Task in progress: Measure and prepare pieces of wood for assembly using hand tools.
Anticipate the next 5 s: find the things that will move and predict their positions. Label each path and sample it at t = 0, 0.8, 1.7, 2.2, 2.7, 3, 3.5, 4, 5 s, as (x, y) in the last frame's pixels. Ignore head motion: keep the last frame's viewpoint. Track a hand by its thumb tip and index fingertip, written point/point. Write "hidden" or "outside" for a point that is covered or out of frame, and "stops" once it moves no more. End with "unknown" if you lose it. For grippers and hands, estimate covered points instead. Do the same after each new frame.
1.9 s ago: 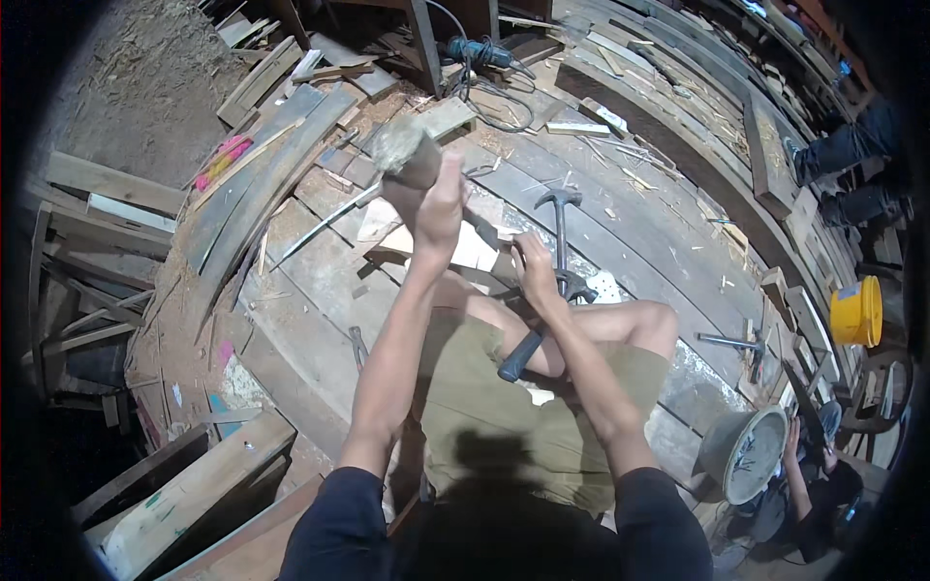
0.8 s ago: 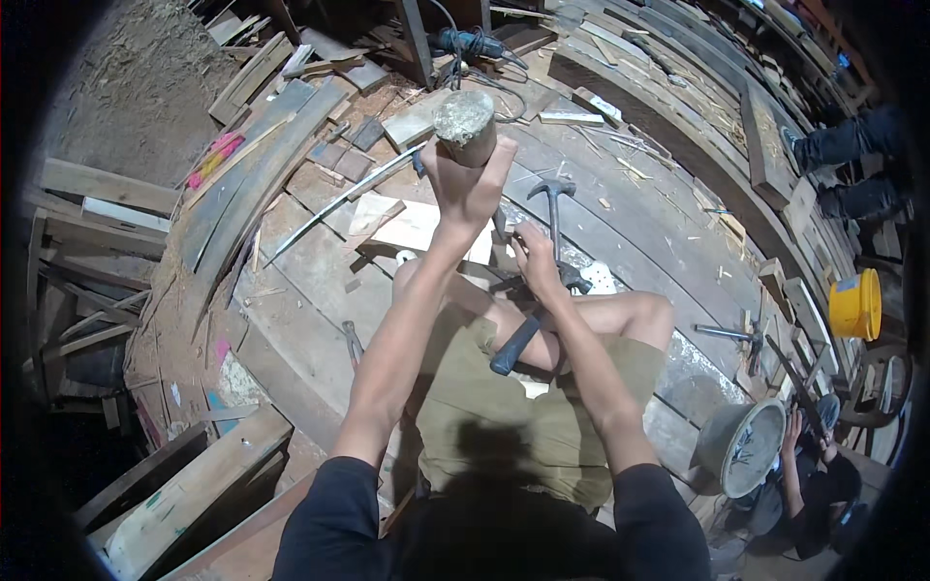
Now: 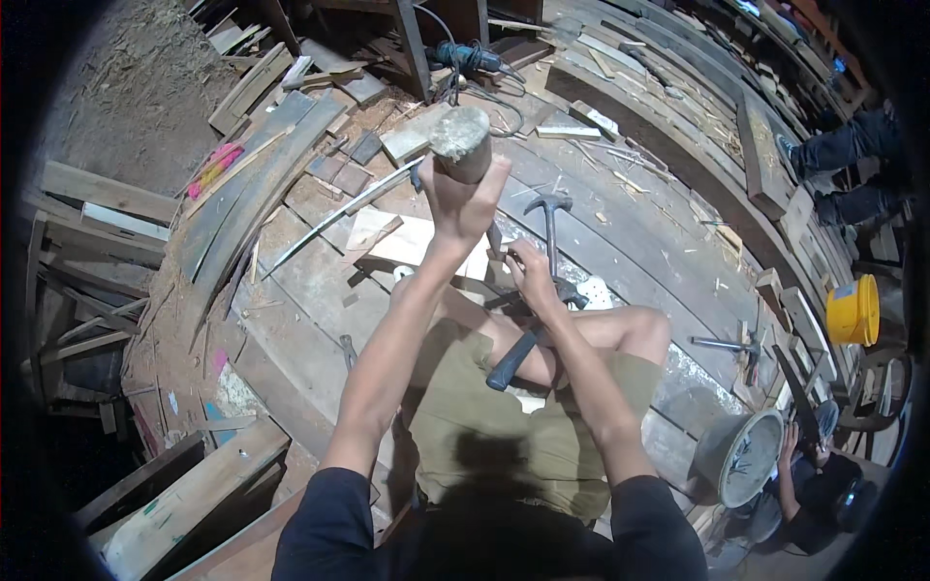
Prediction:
wooden-handled chisel: (468, 171) (488, 174) (502, 157) (502, 157) (508, 161) (508, 154) (519, 159) stops
claw hammer with dark rubber grip: (529, 338) (529, 338) (529, 338) (533, 331) (583, 313) (677, 284) (668, 289) (655, 241) (709, 213)
left hand: (507, 162)/(492, 168) (525, 164)/(513, 172) (542, 149)/(522, 142) (538, 145)/(524, 145) (548, 150)/(525, 142) (547, 147)/(525, 142) (561, 155)/(534, 144) (552, 148)/(531, 138) (555, 142)/(537, 114)
right hand: (507, 257)/(509, 248) (508, 258)/(509, 248) (542, 342)/(547, 341) (524, 327)/(510, 335) (585, 289)/(577, 304) (647, 305)/(645, 302) (638, 329)/(641, 351) (654, 337)/(662, 323) (674, 320)/(682, 305)

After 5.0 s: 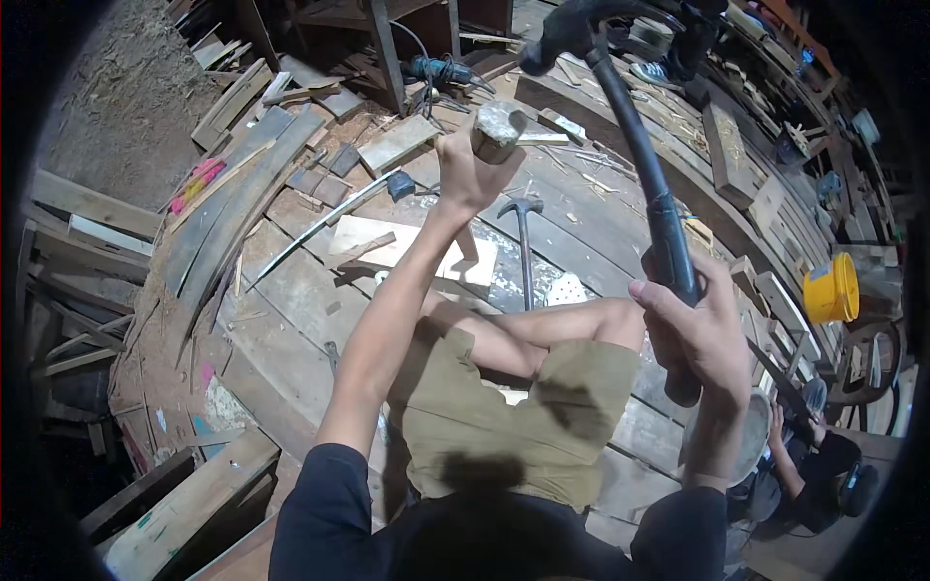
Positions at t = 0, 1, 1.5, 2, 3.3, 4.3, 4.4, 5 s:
wooden-handled chisel: (488, 160) (485, 161) (491, 153) (487, 158) (488, 165) (479, 162) (478, 162) (477, 181)
claw hammer with dark rubber grip: (650, 182) (611, 201) (757, 165) (644, 177) (614, 194) (653, 175) (676, 174) (589, 214)
left hand: (520, 143)/(504, 119) (516, 142)/(497, 127) (523, 140)/(501, 134) (517, 149)/(504, 133) (517, 148)/(502, 138) (514, 150)/(500, 135) (511, 149)/(497, 133) (509, 167)/(494, 159)
right hand: (635, 286)/(643, 275) (635, 299)/(642, 284) (690, 282)/(708, 241) (649, 284)/(661, 260) (649, 291)/(642, 243) (654, 306)/(653, 259) (660, 305)/(663, 255) (631, 320)/(622, 298)

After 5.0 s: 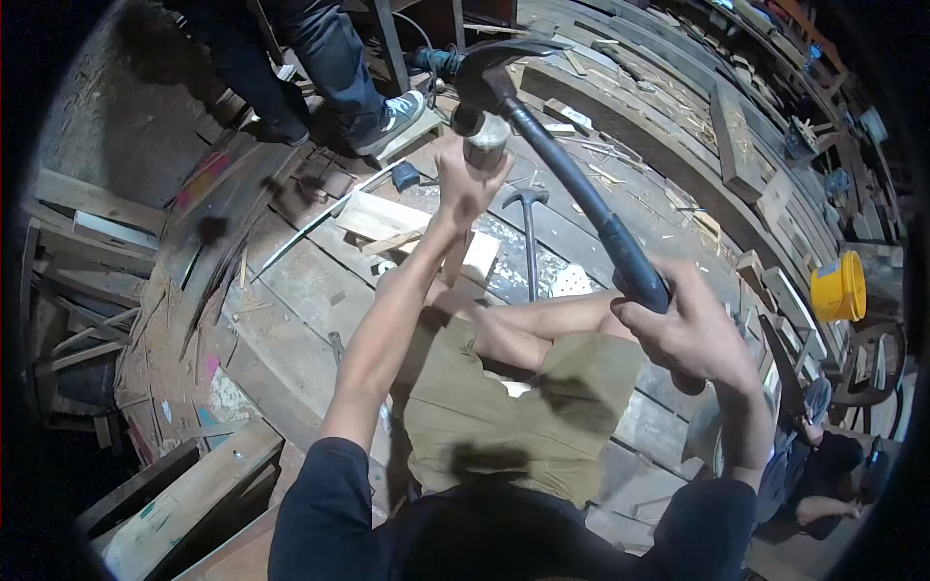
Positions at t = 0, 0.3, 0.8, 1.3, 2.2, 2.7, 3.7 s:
wooden-handled chisel: (478, 171) (446, 177) (386, 186) (414, 239) (473, 334) (443, 331) (457, 279)
claw hammer with dark rubber grip: (589, 203) (644, 169) (649, 274) (621, 341) (583, 354) (595, 352) (554, 260)
short flat brown wood strip: (455, 260) (452, 259) (454, 206) (476, 243) (512, 293) (517, 282) (517, 282)
left hand: (510, 157)/(495, 150) (470, 153)/(457, 148) (393, 158)/(388, 161) (415, 217)/(417, 213) (485, 314)/(481, 318) (422, 310)/(429, 316) (427, 254)/(437, 262)
right hand: (632, 312)/(623, 290) (650, 291)/(656, 274) (627, 326)/(639, 328) (598, 375)/(607, 376) (566, 396)/(575, 398) (577, 388)/(585, 392) (553, 281)/(564, 278)

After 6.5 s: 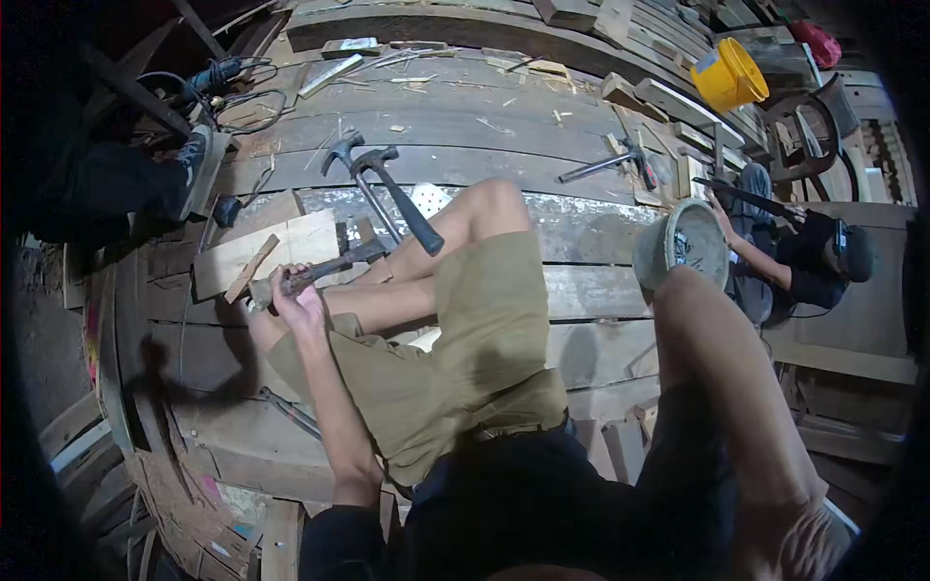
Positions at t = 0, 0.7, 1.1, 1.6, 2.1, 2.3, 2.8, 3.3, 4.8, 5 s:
wooden-handled chisel: (320, 272) (302, 286) (321, 273) (287, 289) (288, 295) (287, 288) (243, 297) (254, 294) (256, 302) (262, 303)
left hand: (280, 271)/(286, 272) (269, 280)/(276, 279) (276, 271)/(283, 272) (238, 298)/(248, 293) (264, 289)/(272, 284) (266, 306)/(239, 286) (203, 313)/(196, 299) (232, 317)/(204, 304) (233, 313)/(234, 303) (231, 309)/(237, 302)

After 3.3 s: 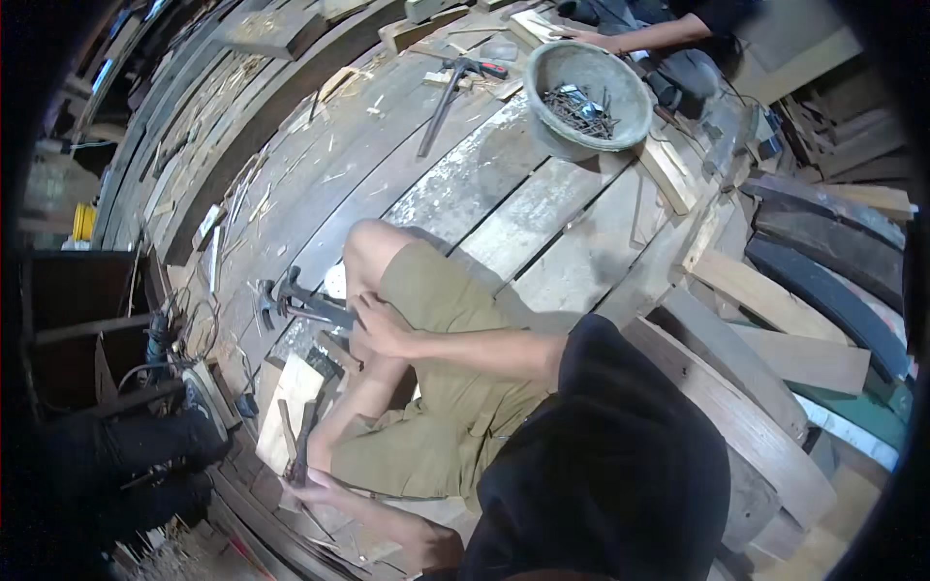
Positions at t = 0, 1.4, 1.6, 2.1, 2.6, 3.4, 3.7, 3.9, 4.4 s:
left hand: (302, 470)/(279, 477) (302, 465)/(298, 459) stops
right hand: (358, 324)/(355, 307) (371, 316)/(365, 302) (373, 313)/(364, 297) (375, 382)/(355, 367) (364, 353)/(361, 351) stops

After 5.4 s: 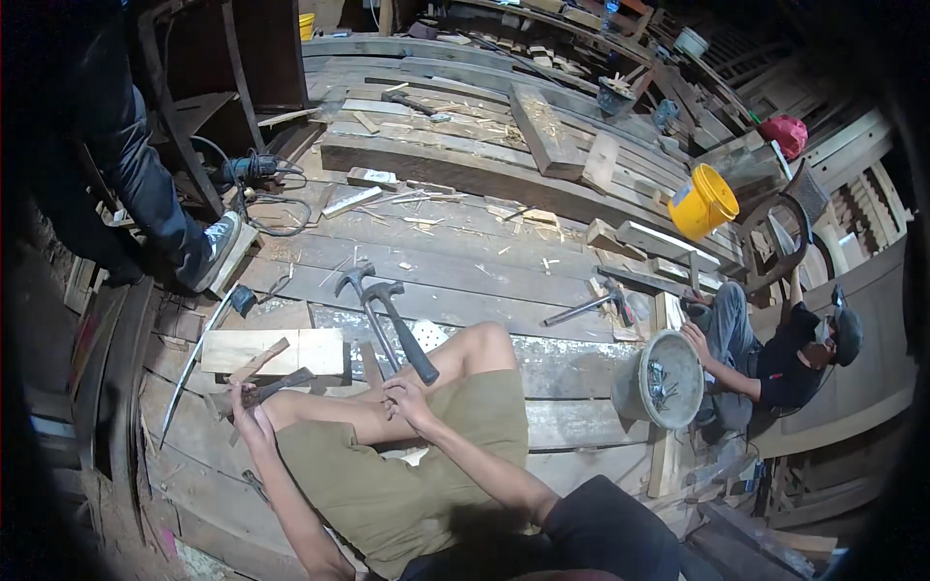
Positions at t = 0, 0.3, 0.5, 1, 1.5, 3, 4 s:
left hand: (235, 386)/(238, 381) (234, 387)/(242, 381) (233, 386)/(241, 378) (253, 400)/(232, 377) (247, 396)/(232, 377) (248, 383)/(247, 379) (249, 382)/(248, 378)

